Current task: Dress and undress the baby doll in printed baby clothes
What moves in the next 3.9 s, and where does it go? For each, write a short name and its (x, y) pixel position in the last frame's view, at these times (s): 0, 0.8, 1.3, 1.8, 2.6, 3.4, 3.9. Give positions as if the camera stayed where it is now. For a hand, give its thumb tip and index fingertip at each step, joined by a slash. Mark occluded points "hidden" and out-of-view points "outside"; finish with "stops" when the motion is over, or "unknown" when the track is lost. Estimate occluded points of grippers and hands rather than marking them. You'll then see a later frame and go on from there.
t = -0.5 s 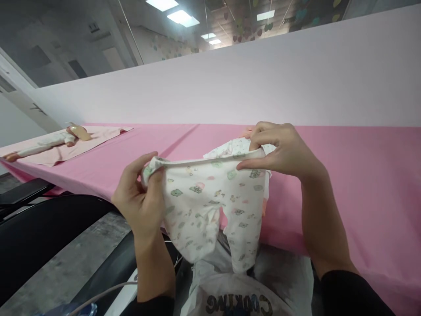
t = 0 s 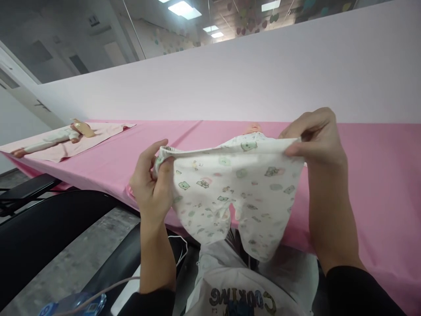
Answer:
white printed baby pants: (232, 189) (255, 209) (258, 173) (253, 185) (240, 195) (236, 200) (219, 207)
left hand: (168, 159)/(164, 140) (223, 182)/(213, 156) (201, 145)/(196, 144) (222, 142)/(222, 141) (213, 152)/(212, 141) (212, 151)/(211, 154) (203, 163)/(210, 168)
right hand: (281, 152)/(285, 153) (248, 159)/(238, 157) (305, 113)/(307, 119) (271, 150)/(262, 137) (224, 153)/(227, 158) (215, 158)/(219, 160) (216, 171)/(218, 171)

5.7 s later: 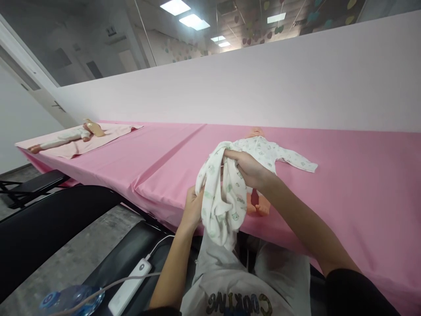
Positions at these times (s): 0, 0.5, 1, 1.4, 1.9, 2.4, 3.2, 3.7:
white printed baby pants: (222, 193) (203, 200) (247, 166) (383, 150) (312, 160) (302, 170) (267, 181) (279, 177)
right hand: (217, 148)/(215, 161) (212, 180)/(218, 191) (251, 136)/(251, 127) (401, 95)/(413, 78) (317, 122)/(317, 116) (294, 148)/(300, 155) (262, 171)/(263, 177) (275, 156)/(270, 156)

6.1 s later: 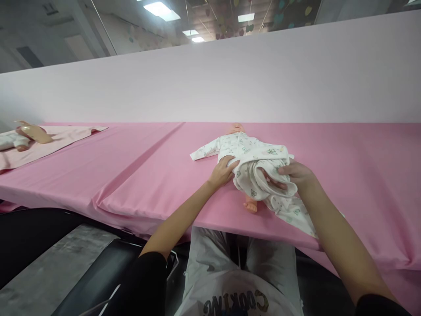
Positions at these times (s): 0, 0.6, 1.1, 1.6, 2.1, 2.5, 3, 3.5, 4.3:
white printed baby pants: (266, 177) (252, 178) (241, 175) (232, 175) (227, 174) (227, 178) (240, 184) stops
left hand: (235, 169)/(240, 161) (234, 167)/(234, 159) (235, 169)/(235, 160) (230, 170)/(230, 162) (226, 165)/(226, 162) (220, 159)/(227, 160) (225, 163)/(226, 154) (217, 157)/(221, 150) (233, 162)/(228, 159)
right hand: (277, 173)/(269, 178) (251, 157)/(255, 142) (242, 180)/(243, 175) (231, 183)/(241, 157) (233, 180)/(233, 158) (233, 183)/(231, 164) (239, 178)/(236, 161) (247, 174)/(250, 172) (243, 178)/(240, 172)

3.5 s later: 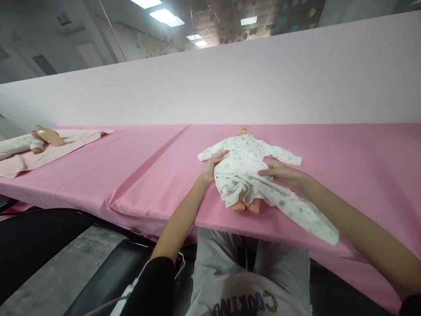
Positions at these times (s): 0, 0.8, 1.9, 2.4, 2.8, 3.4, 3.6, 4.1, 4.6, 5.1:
white printed baby pants: (250, 183) (249, 185) (252, 190) (251, 190) (252, 192) (247, 194) (245, 191) (249, 190) (242, 188) (243, 188)
left hand: (225, 159)/(229, 152) (243, 165)/(237, 161) (243, 167)/(245, 168) (243, 167)/(247, 161) (245, 176)/(246, 171) (241, 165)/(244, 164) (243, 170)/(245, 166) (244, 169)/(246, 168) (243, 163)/(247, 162) (241, 167)/(245, 161)
right hand: (257, 176)/(260, 174) (253, 180)/(249, 174) (249, 175)/(247, 172) (249, 171)/(246, 171) (253, 171)/(252, 175) (249, 180)/(245, 174) (250, 173)/(246, 172) (250, 175)/(245, 171) (251, 171)/(246, 168) (251, 169)/(247, 169)

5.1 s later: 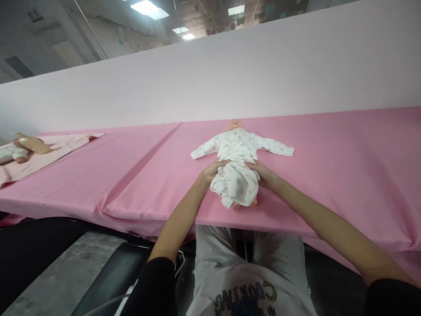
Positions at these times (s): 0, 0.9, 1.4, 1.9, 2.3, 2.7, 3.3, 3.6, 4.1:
left hand: (233, 162)/(237, 156) (235, 160)/(241, 158) (236, 172)/(239, 154) (236, 164)/(237, 155) (235, 173)/(240, 161) (234, 169)/(239, 158) (235, 173)/(241, 157) stops
right hand: (242, 163)/(239, 163) (248, 174)/(238, 161) (248, 165)/(238, 162) (241, 169)/(240, 161) (243, 163)/(240, 159) (240, 175)/(238, 159) (241, 174)/(234, 162) (240, 176)/(233, 163) (246, 178)/(238, 164)

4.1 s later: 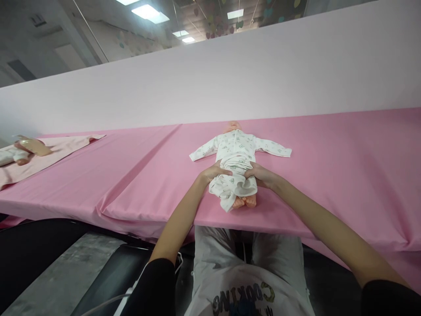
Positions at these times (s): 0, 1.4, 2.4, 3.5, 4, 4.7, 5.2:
left hand: (233, 174)/(238, 159) (231, 175)/(238, 160) (231, 173)/(232, 168) (229, 195)/(242, 182) (242, 174)/(243, 169) (241, 169)/(242, 163) (241, 173)/(242, 165)
right hand: (244, 179)/(236, 165) (241, 168)/(237, 163) (242, 187)/(242, 189) (250, 154)/(257, 159) unknown

